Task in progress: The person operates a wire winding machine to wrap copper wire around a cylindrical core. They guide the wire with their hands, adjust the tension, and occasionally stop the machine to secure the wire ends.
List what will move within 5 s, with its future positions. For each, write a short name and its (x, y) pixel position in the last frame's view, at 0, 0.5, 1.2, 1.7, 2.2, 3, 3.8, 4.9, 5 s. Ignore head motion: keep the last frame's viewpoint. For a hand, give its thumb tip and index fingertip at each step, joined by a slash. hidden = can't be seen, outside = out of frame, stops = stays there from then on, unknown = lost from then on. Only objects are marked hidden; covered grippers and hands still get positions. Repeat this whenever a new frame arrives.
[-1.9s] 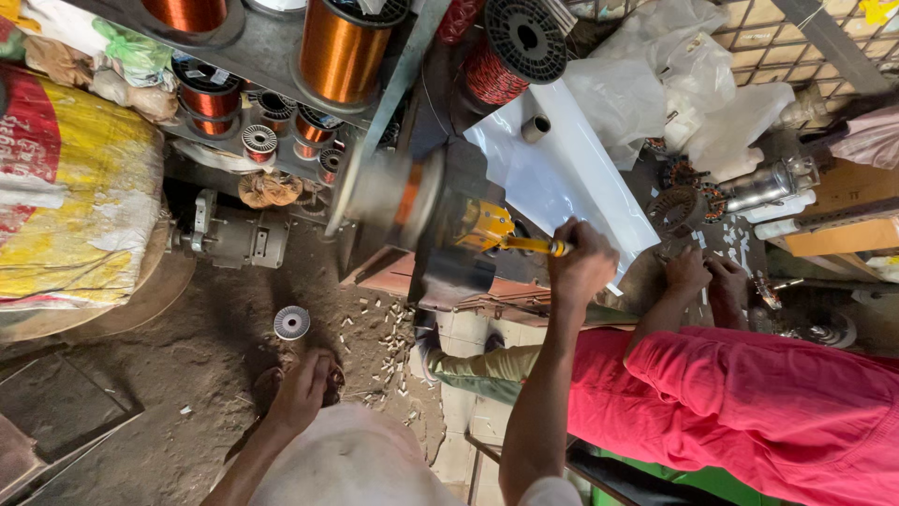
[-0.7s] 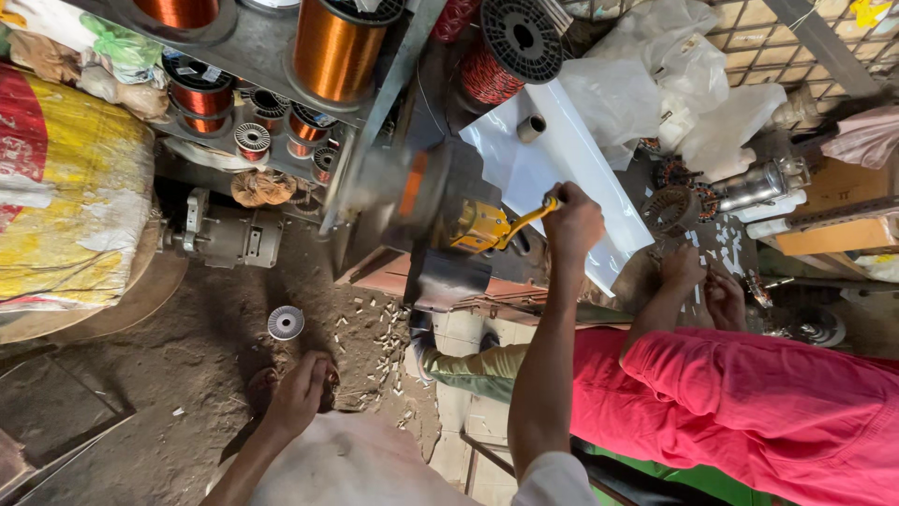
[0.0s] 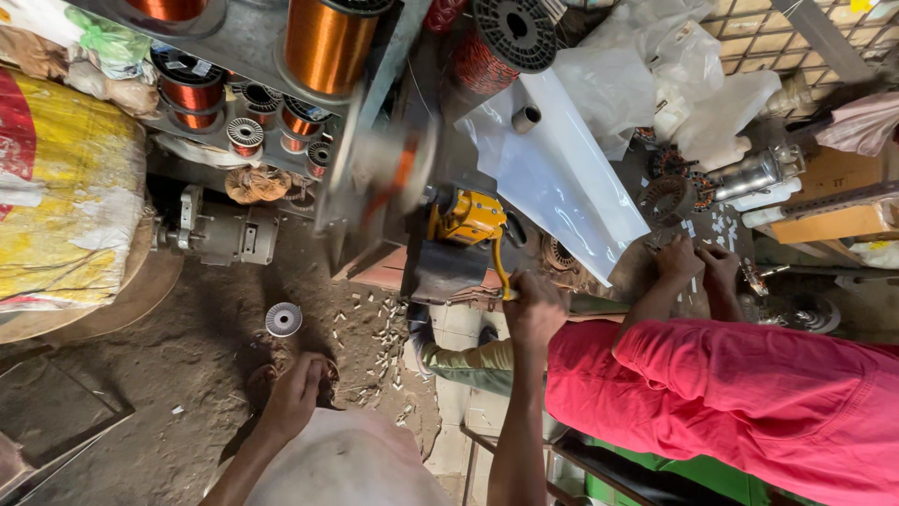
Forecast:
yellow crank handle: (500, 267) (518, 201) (498, 268) (521, 213) (499, 231) (520, 205) (514, 263) (506, 262) (514, 251)
winding arm with two grey bobbins and copper coil: (393, 180) (400, 173) (385, 189) (386, 186) (390, 161) (386, 185) (403, 176) (398, 186) (385, 186)
right hand: (512, 276)/(516, 287) (523, 179)/(533, 183) (513, 277)/(515, 291) (549, 176)/(546, 187) (493, 238)/(495, 235) (543, 177)/(542, 183) (550, 250)/(543, 273) (536, 260)/(535, 280) (557, 230)/(552, 257)

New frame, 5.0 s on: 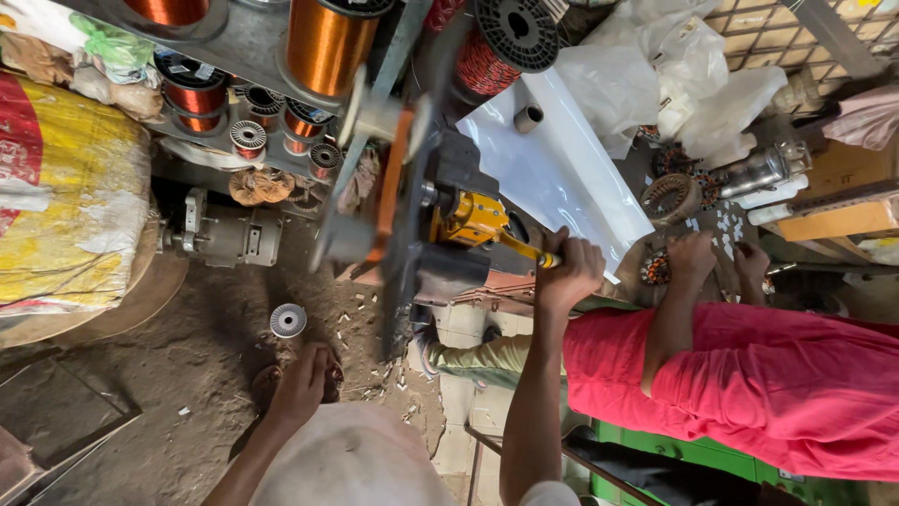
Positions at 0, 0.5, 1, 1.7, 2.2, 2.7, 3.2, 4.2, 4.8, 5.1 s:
yellow crank handle: (523, 249) (516, 200) (507, 257) (521, 200) (498, 256) (533, 256) (523, 202) (499, 238) stops
left hand: (324, 352)/(328, 354) (329, 349)/(332, 351) (330, 349)/(333, 351) (334, 341)/(336, 341) (333, 339)/(335, 340) (333, 339)/(335, 338) (334, 337)/(336, 336) (331, 344)/(332, 342) (329, 362)/(335, 354) (327, 358)/(338, 354)
right hand: (565, 228)/(561, 254) (522, 197)/(526, 193) (516, 276)/(515, 278) (531, 193)/(531, 187) (500, 274)/(498, 274) (556, 248)/(561, 270) (523, 179)/(537, 189) (498, 246)/(499, 239) (368, 318)/(377, 285) (384, 309)/(373, 296)

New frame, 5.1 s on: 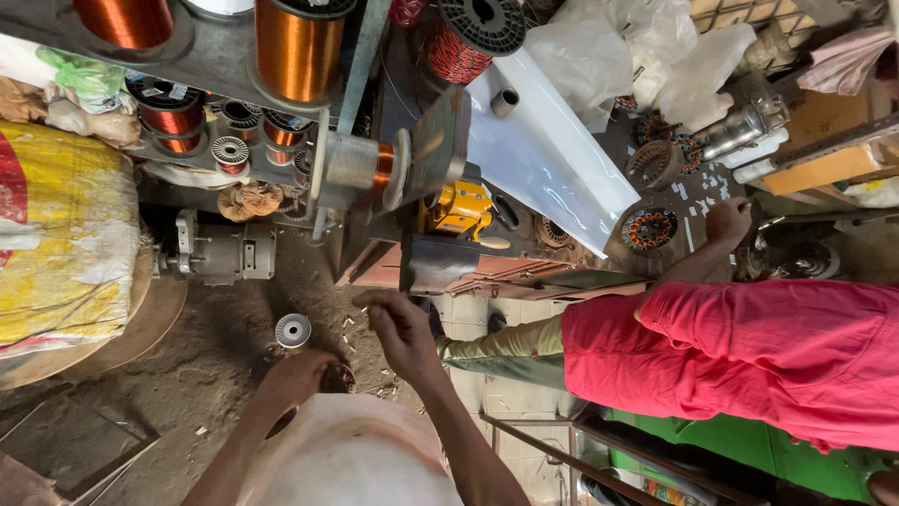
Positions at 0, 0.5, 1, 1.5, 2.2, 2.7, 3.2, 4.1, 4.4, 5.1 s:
winding arm with two grey bobbins and copper coil: (379, 171) (387, 166) (360, 173) (336, 190) (367, 176) (388, 188) (384, 193) (407, 188) (404, 192) (408, 182)
thin white tie wire: (398, 96) (398, 96) (398, 96) (398, 96) (451, 87) (460, 164) hidden hidden hidden (460, 95)
left hand: (325, 366)/(336, 361) (341, 188)/(356, 195) (344, 216)/(344, 221) (322, 237)/(324, 239) (353, 224)/(360, 220) (372, 225)/(376, 219) (384, 227)/(386, 225) (394, 187)/(403, 170) (398, 186)/(402, 171) (408, 203)/(412, 184)
right hand: (372, 309)/(360, 298) (353, 354)/(344, 339) (411, 357)/(401, 329) (431, 121)/(430, 114) (486, 90)/(478, 83) (490, 205)/(484, 184) (419, 205)/(403, 172) (425, 169)/(423, 161) (422, 172)/(422, 159) (432, 206)/(436, 192)

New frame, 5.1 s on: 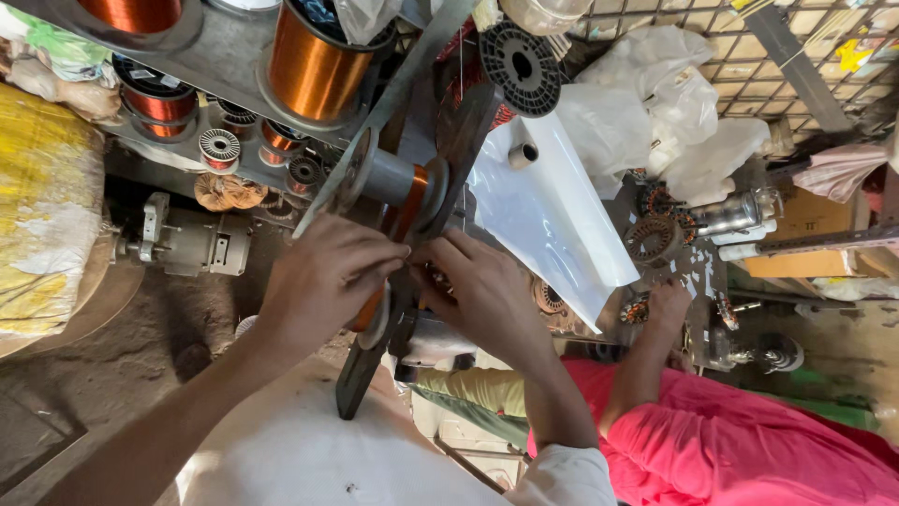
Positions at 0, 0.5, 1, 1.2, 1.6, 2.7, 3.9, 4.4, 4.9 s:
winding arm with two grey bobbins and copper coil: (396, 246) (399, 250) (397, 254) (393, 258) (397, 255) (397, 245) (379, 218) stops
black-handled scissors: (511, 262) (511, 262) (511, 262) (511, 262) (511, 262) (511, 262) (485, 248) (527, 321) (358, 326)
thin white tie wire: (462, 176) (448, 139) (472, 210) (464, 214) (458, 207) (483, 214) (431, 206) stops
left hand: (393, 268)/(399, 248) (397, 273)/(390, 258) (370, 275)/(375, 256) (390, 261)/(393, 250) (390, 280)/(397, 260) (384, 264)/(379, 249) (349, 262)/(339, 241) (347, 254)/(339, 243) (350, 248)/(331, 232)
right hand: (418, 274)/(423, 260) (413, 274)/(415, 256) (407, 273)/(409, 255) (401, 296)/(403, 277) (405, 297)/(407, 271) (439, 299)/(403, 249) (481, 277)/(491, 271) (515, 351)/(516, 339) (368, 412)/(316, 380)

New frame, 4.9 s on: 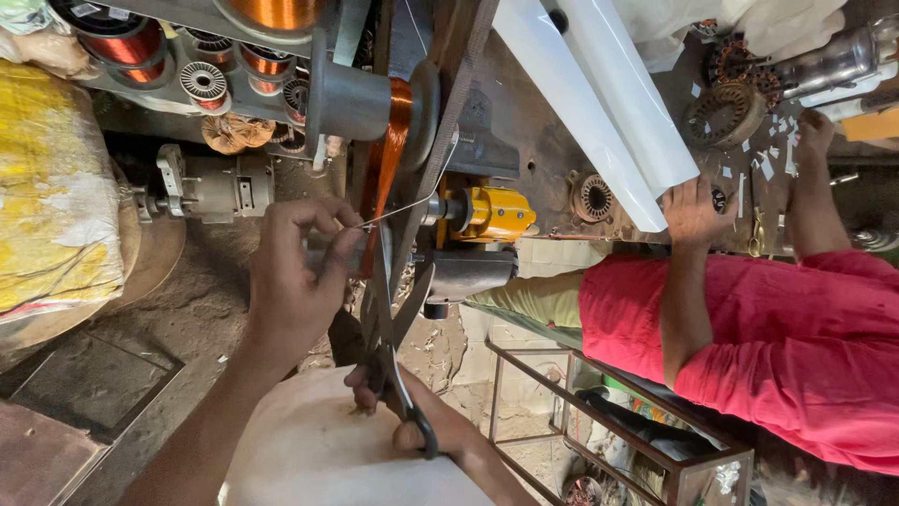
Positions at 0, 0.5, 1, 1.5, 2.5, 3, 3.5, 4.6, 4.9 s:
yellow crank handle: (528, 232) (528, 232) (528, 232) (528, 232) (528, 232) (528, 232) (528, 232) (517, 253) (519, 272)
winding arm with two grey bobbins and copper coil: (386, 177) (386, 177) (386, 177) (386, 177) (376, 200) (388, 190) (374, 259) (371, 173) (367, 222)
black-handled scissors: (385, 344) (375, 309) (420, 382) (610, 195) (546, 307) stops
thin white tie wire: (449, 155) (454, 153) (471, 166) (502, 123) hidden hidden hidden hidden hidden
left hand: (358, 235)/(329, 220) (357, 238)/(334, 229) (372, 239)/(327, 240) (564, 255)/(570, 241) (344, 325)/(336, 309) (342, 345)/(347, 326) (327, 330)/(330, 334) (322, 357)/(328, 349) (315, 347)/(320, 343)
right hand: (413, 442)/(352, 380) (376, 370)/(338, 319) (438, 479)/(393, 393) (583, 236)/(599, 210) (387, 366)/(385, 317) (400, 345)/(377, 297) (494, 342)/(486, 305) (529, 286)/(531, 283) (547, 282)/(545, 303)

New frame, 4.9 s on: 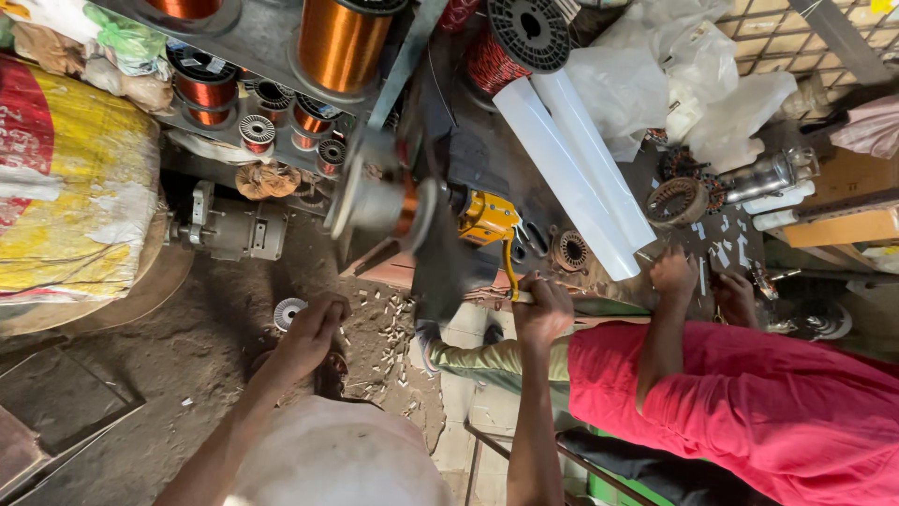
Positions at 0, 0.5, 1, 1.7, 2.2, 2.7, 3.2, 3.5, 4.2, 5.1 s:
yellow crank handle: (508, 267) (542, 244) (527, 206) (531, 264) (521, 207) (523, 262) (516, 221) (507, 265) (515, 237) (505, 249)
winding arm with two grey bobbins and copper coil: (405, 200) (403, 188) (429, 199) (403, 182) (410, 181) (396, 188) (414, 166) (402, 199) (414, 171) (414, 196)
left hand: (339, 308)/(342, 308) (337, 310)/(342, 310) (333, 326)/(337, 327) (329, 338)/(334, 338) (328, 347)/(332, 343) (327, 351)/(329, 345) (326, 351)/(331, 353) stops
right hand: (529, 273)/(527, 289) (586, 218)/(583, 244) (530, 207)/(539, 200) (558, 261)/(554, 272) (521, 203)/(525, 195) (560, 251)/(556, 276) (513, 211)/(517, 202) (521, 272)/(520, 282) (508, 245)/(504, 235) (511, 260)/(501, 251)

